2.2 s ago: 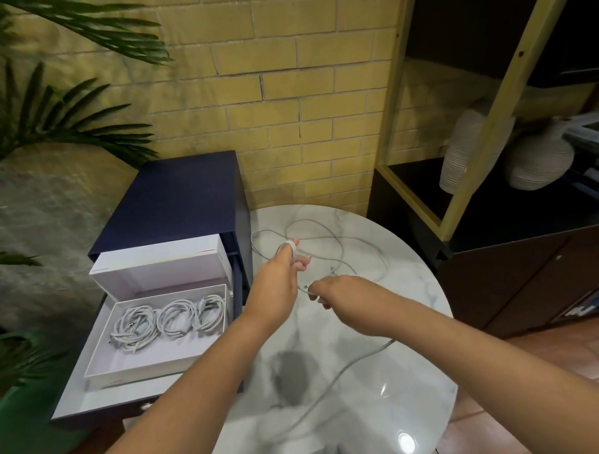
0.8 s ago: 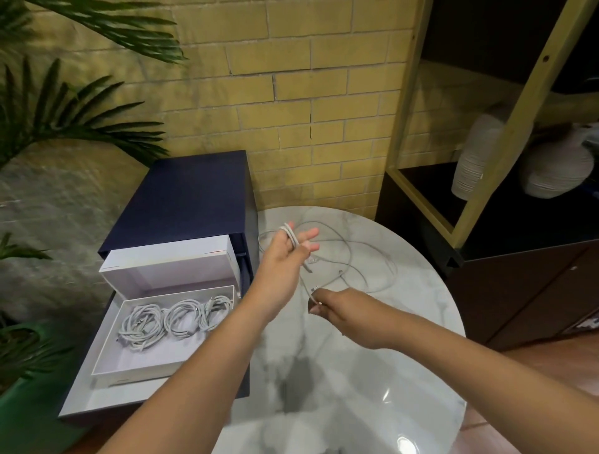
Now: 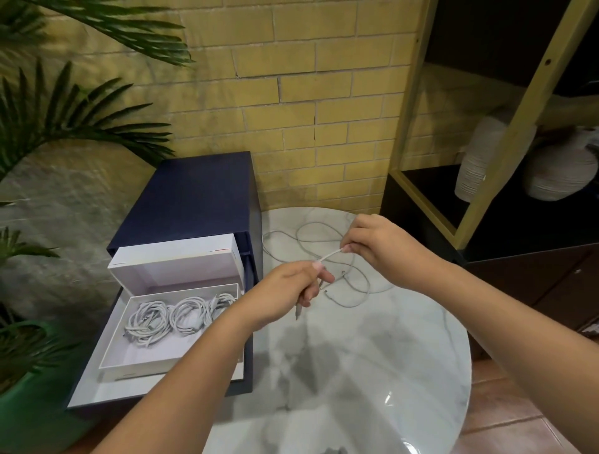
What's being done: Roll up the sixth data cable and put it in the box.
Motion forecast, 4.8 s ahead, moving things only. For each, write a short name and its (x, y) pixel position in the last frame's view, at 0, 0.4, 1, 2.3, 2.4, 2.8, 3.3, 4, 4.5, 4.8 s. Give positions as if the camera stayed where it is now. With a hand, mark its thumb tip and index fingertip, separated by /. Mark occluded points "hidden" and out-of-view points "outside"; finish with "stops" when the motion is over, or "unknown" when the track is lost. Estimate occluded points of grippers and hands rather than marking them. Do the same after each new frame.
white data cable: (314, 273) (312, 254) (318, 292) (317, 286) (317, 283) (313, 274) (312, 275) (305, 283) (313, 283) (316, 273)
left hand: (319, 260)/(335, 285) (306, 237)/(317, 228) (322, 278)/(326, 304) (319, 253)/(320, 260) (321, 264)/(324, 267) (308, 250)/(310, 263) (310, 259)/(309, 267) (303, 257)/(309, 276) (314, 262)/(307, 283) (306, 245)/(312, 267)
right hand: (343, 246)/(340, 247) (341, 295)/(326, 292) (335, 279)/(335, 279) (321, 278)/(312, 252) (324, 275)/(316, 251) (313, 281)/(320, 245) (326, 272)/(321, 264) (317, 285)/(328, 292) (332, 250)/(327, 252) (320, 255)/(307, 265)

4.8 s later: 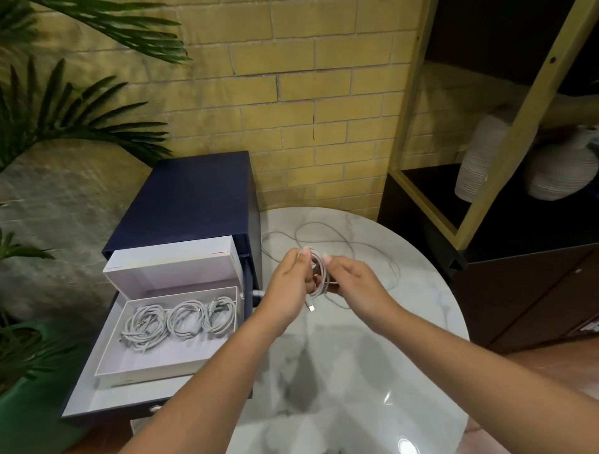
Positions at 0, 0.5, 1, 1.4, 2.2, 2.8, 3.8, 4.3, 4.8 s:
white data cable: (317, 276) (316, 276) (322, 282) (325, 283) (325, 276) (325, 275) (324, 291) (322, 289) (320, 284)
left hand: (306, 248)/(313, 270) (306, 251)/(314, 264) (314, 262)/(310, 265) (320, 266)/(318, 278) (307, 258)/(314, 276) (312, 264)/(319, 243) (313, 270)/(307, 279) (316, 267)/(320, 284) (321, 273)/(314, 279)
right hand: (321, 258)/(308, 268) (324, 267)/(324, 252) (327, 268)/(326, 254) (336, 274)/(334, 260) (338, 259)/(334, 263) (329, 270)/(330, 251) (330, 280)/(319, 243) (325, 286)/(316, 244) (322, 281)/(325, 257)

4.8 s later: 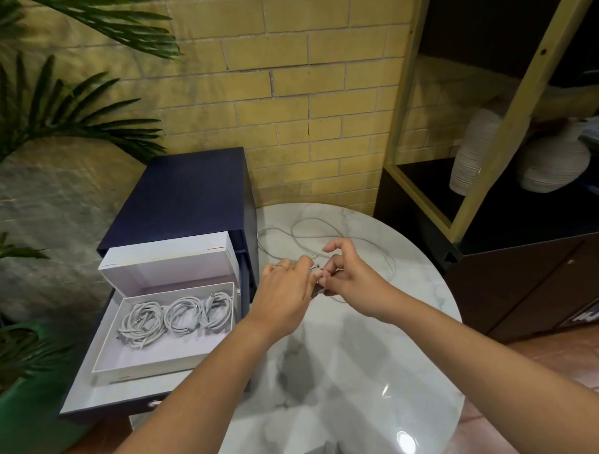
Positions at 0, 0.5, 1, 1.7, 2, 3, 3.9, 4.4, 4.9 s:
white data cable: (316, 278) (316, 291) (321, 274) (311, 265) (317, 267) (317, 274) (169, 314) (187, 316) (195, 315)
left hand: (317, 266)/(310, 273) (312, 267)/(307, 275) (304, 253)/(310, 270) (291, 243)/(302, 257) (305, 249)/(300, 262) (304, 251)/(311, 266) (164, 294)/(170, 291) (177, 301)/(198, 298) (191, 318)/(188, 293)
right hand: (318, 275)/(321, 251) (332, 271)/(323, 261) (336, 256)/(328, 255) (320, 268)/(317, 271) (323, 266)/(330, 261) (320, 273)/(313, 252) (233, 335)/(227, 309) (233, 339)/(227, 315) (234, 336)/(224, 309)

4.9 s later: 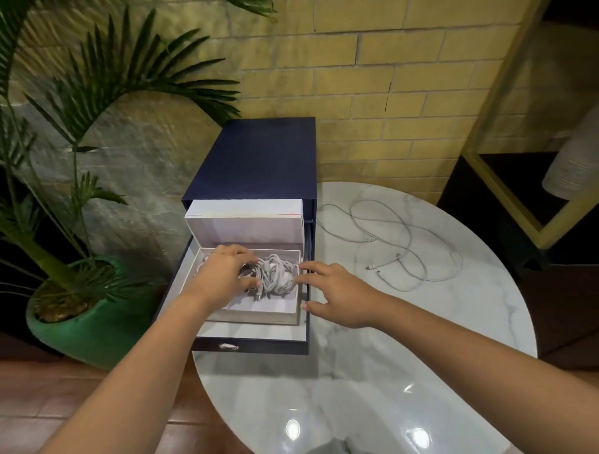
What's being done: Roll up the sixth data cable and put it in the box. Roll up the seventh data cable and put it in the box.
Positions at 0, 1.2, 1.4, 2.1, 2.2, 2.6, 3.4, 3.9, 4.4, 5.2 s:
white data cable: (394, 240) (394, 240) (394, 240) (394, 240) (394, 240) (409, 235) (421, 242) (443, 273) (409, 279) (439, 295)
left hand: (257, 277)/(256, 253) (250, 280)/(252, 248) (251, 275)/(252, 247) (386, 266)/(388, 265) (393, 276)/(394, 271) (403, 299)/(402, 279) (413, 283)/(406, 288) (398, 248)/(405, 266) (399, 219)/(415, 213) (363, 218)/(375, 207)
right hand: (301, 301)/(291, 274) (283, 299)/(282, 273) (288, 295)/(284, 268) (418, 284)/(411, 277) (425, 292)/(418, 281) (435, 298)/(412, 284) (438, 287)/(433, 285) (430, 260)/(435, 272) (394, 270)/(393, 279) (424, 260)/(427, 265)

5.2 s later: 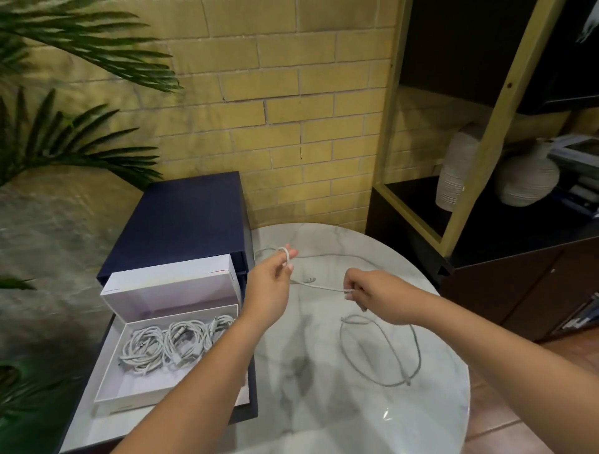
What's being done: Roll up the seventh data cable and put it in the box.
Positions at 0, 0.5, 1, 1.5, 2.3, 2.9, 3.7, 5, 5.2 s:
white data cable: (360, 323) (361, 310) (330, 305) (330, 288) (322, 278) (320, 282) (317, 265) (312, 279) (309, 279)
left hand: (287, 263)/(296, 250) (310, 282)/(327, 295) (311, 253)/(323, 243) (308, 285)/(321, 271) (317, 272)/(337, 271) (312, 281)/(335, 285) (309, 247)/(333, 252) (314, 268)/(332, 294) (300, 261)/(327, 278)
right hand: (347, 291)/(350, 295) (341, 243)/(339, 251) (321, 301)/(315, 301) (338, 283)/(340, 282) (343, 245)/(343, 254) (333, 252)/(331, 254) (337, 251)/(334, 262) (327, 252)/(325, 254) (333, 256)/(329, 266)

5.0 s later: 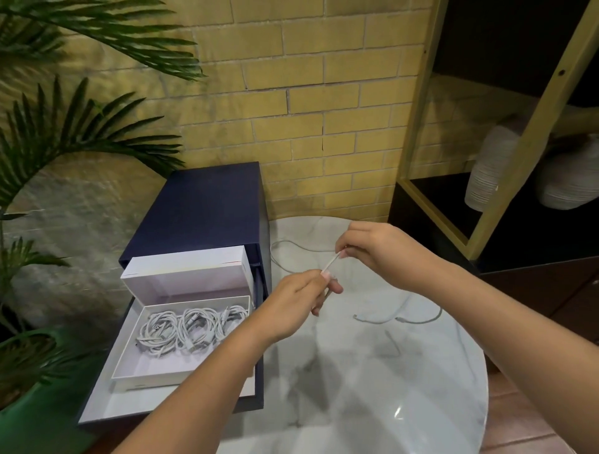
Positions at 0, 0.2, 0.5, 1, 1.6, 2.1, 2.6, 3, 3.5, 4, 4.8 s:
white data cable: (325, 276) (322, 276) (323, 271) (308, 260) (330, 286) (330, 297) (327, 286) (329, 283) (322, 275) (325, 282) (328, 283)
left hand: (326, 265)/(344, 294) (313, 258)/(339, 276) (322, 255)/(342, 262) (316, 261)/(317, 250) (327, 282)/(327, 307) (333, 275)/(343, 302) (324, 260)/(331, 285) (324, 259)/(325, 272) (318, 256)/(318, 262) (324, 265)/(321, 263) (326, 261)/(325, 275)
right hand: (341, 250)/(339, 252) (347, 254)/(343, 264) (342, 288)/(330, 296) (336, 305)/(327, 297) (338, 287)/(340, 285) (336, 270)/(331, 272) (334, 283)/(330, 260) (335, 286)/(322, 261) (332, 275)/(340, 243) (343, 276)/(336, 258) (349, 267)/(350, 267)

